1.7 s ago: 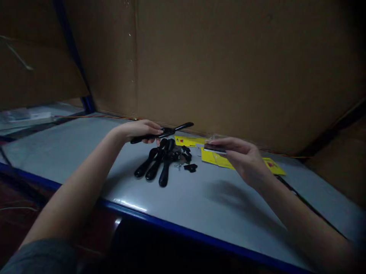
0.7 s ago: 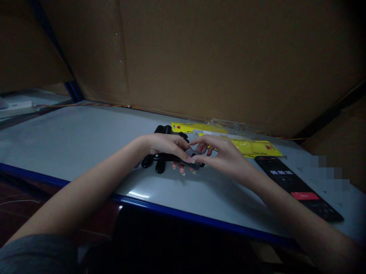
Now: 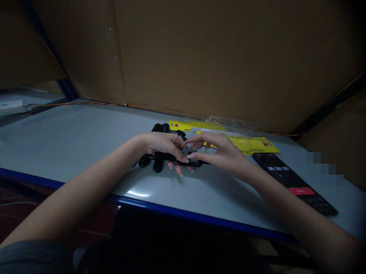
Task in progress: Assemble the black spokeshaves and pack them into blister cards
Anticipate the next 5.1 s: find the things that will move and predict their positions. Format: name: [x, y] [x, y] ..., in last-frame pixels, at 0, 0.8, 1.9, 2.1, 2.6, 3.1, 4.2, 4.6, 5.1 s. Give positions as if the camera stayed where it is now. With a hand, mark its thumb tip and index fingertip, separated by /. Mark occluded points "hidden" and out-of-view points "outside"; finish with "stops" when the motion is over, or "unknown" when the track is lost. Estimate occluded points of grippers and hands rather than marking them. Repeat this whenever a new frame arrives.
black spokeshave: [181, 159] [175, 131] [180, 153] [177, 150] [176, 148] [176, 137] [180, 145] [180, 150] [186, 154]
flat steel blade: [187, 152] [176, 126] [180, 147] hidden hidden hidden hidden hidden hidden
black cap iron: hidden [187, 151] [187, 145] [179, 148] [179, 143] [178, 135] [181, 142] [181, 145] [187, 150]
left hand: [190, 164]/[194, 165] [178, 132]/[181, 135] [188, 138]/[192, 153] [185, 144]/[189, 153] [182, 151]/[186, 150] [175, 140]/[180, 141] [180, 148]/[187, 148] [181, 151]/[188, 151] [187, 156]/[193, 157]
right hand: [193, 155]/[188, 145] [191, 154]/[191, 146] [195, 150]/[186, 147] [194, 155]/[182, 150] [190, 160]/[179, 148] [205, 137]/[198, 134] [197, 146]/[191, 146] [203, 147]/[191, 146] [195, 149]/[195, 148]

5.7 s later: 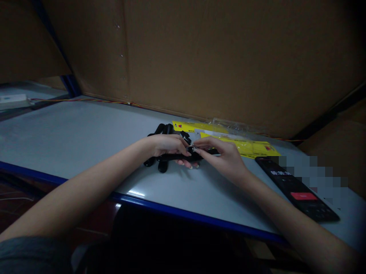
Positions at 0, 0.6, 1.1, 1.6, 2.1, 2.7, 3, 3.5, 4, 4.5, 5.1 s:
small silver thumbscrew: [192, 148] [190, 149] [191, 150] [193, 148] [193, 150] [197, 149] [197, 150] [196, 144] [197, 146] stops
left hand: [193, 158]/[199, 159] [193, 157]/[198, 158] [195, 157]/[198, 158] [196, 158]/[199, 160] [196, 160]/[198, 160] [198, 157]/[201, 157] [200, 160]/[203, 159] [196, 152]/[200, 151] [199, 157]/[202, 155] stops
right hand: [199, 151]/[193, 145] [196, 151]/[192, 146] [199, 151]/[192, 150] [200, 152]/[191, 149] [201, 153]/[191, 149] [201, 150]/[198, 150] [200, 148]/[197, 143] [200, 149]/[200, 145] [199, 151]/[202, 144] [199, 147]/[206, 153] [200, 151]/[204, 151]

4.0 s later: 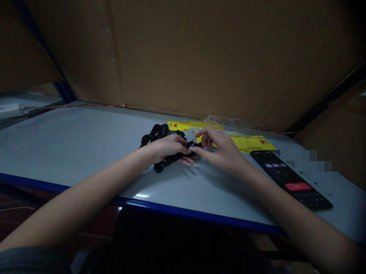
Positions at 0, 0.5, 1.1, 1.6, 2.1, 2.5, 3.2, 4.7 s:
right hand: [194, 149]/[196, 142] [193, 145]/[201, 151] [194, 150]/[199, 149] [200, 148]/[196, 141] [196, 145]/[202, 152] [196, 144]/[201, 153] [194, 146]/[199, 147] [203, 146]/[192, 144]

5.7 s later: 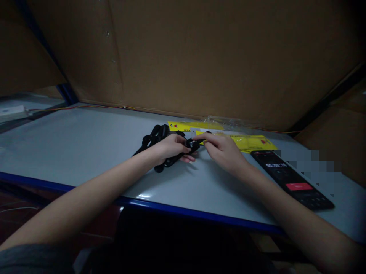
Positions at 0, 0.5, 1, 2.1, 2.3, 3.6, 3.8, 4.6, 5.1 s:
black spokeshave: [190, 148] [190, 148] [190, 147] [190, 149] [192, 149] [193, 135] [195, 135] [198, 133] [194, 128]
left hand: [192, 151]/[196, 149] [192, 153]/[197, 150] [192, 151]/[197, 148] [193, 153]/[193, 140] [195, 153]/[195, 137] [191, 145]/[200, 129] [192, 145]/[201, 129] [191, 143]/[201, 128] [188, 138]/[195, 127]
right hand: [207, 144]/[194, 142] [207, 144]/[196, 140] [206, 145]/[193, 142] [193, 147]/[197, 148] [195, 141]/[198, 152] [201, 133]/[200, 144] [201, 133]/[202, 145] [204, 132]/[202, 143] [206, 127]/[198, 136]

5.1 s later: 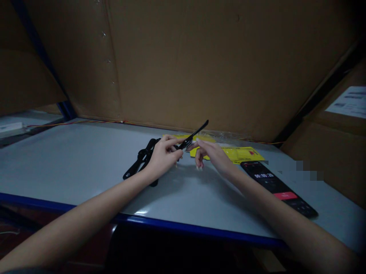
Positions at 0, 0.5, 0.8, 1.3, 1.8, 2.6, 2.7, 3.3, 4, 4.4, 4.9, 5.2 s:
black spokeshave: [186, 142] [178, 144] [176, 142] [185, 150] [186, 150] [193, 153] [189, 153] [188, 166] [196, 138] [193, 143] [189, 146] [188, 144]
clear plastic blister shell: [210, 138] [218, 130] [222, 127] [191, 148] [194, 151] [196, 154] [190, 154] [184, 165] [182, 140] [181, 146] stops
left hand: [181, 152]/[187, 141] [177, 150]/[180, 145] [176, 148]/[177, 145] [182, 155]/[189, 147] [184, 146]/[192, 146] [190, 158]/[194, 149] [188, 159]/[189, 150] [186, 173]/[188, 157] [179, 142]/[180, 137] [182, 155]/[182, 138] [191, 153]/[189, 140] [191, 151]/[191, 141]

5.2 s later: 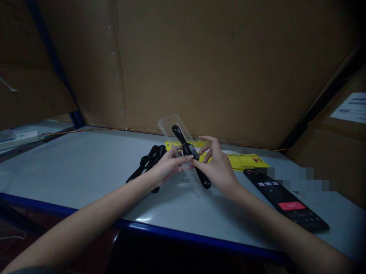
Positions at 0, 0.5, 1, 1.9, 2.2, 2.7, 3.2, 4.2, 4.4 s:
black spokeshave: [190, 152] [183, 154] [174, 151] [176, 155] [176, 156] [176, 157] [173, 151] [163, 147] [169, 158]
clear plastic blister shell: [184, 154] [181, 156] [171, 154] [175, 155] [175, 156] [175, 157] [170, 150] [160, 147] [166, 158]
yellow and white backing card: [232, 161] [232, 161] [230, 159] [234, 159] [235, 158] [221, 146] [207, 124] [224, 161] [224, 141]
left hand: [193, 159]/[193, 149] [183, 153]/[183, 150] [176, 147]/[175, 146] [179, 151]/[171, 147] [180, 152]/[172, 147] [180, 154]/[172, 148] [175, 147]/[171, 145] [165, 142]/[163, 137] [174, 153]/[178, 149]
right hand: [192, 160]/[201, 139] [197, 150]/[197, 143] [216, 165]/[213, 152] [217, 159]/[214, 160] [212, 159]/[211, 160] [216, 147]/[208, 144] [217, 110]/[217, 110] [218, 146]/[213, 146] [229, 136]/[224, 134]

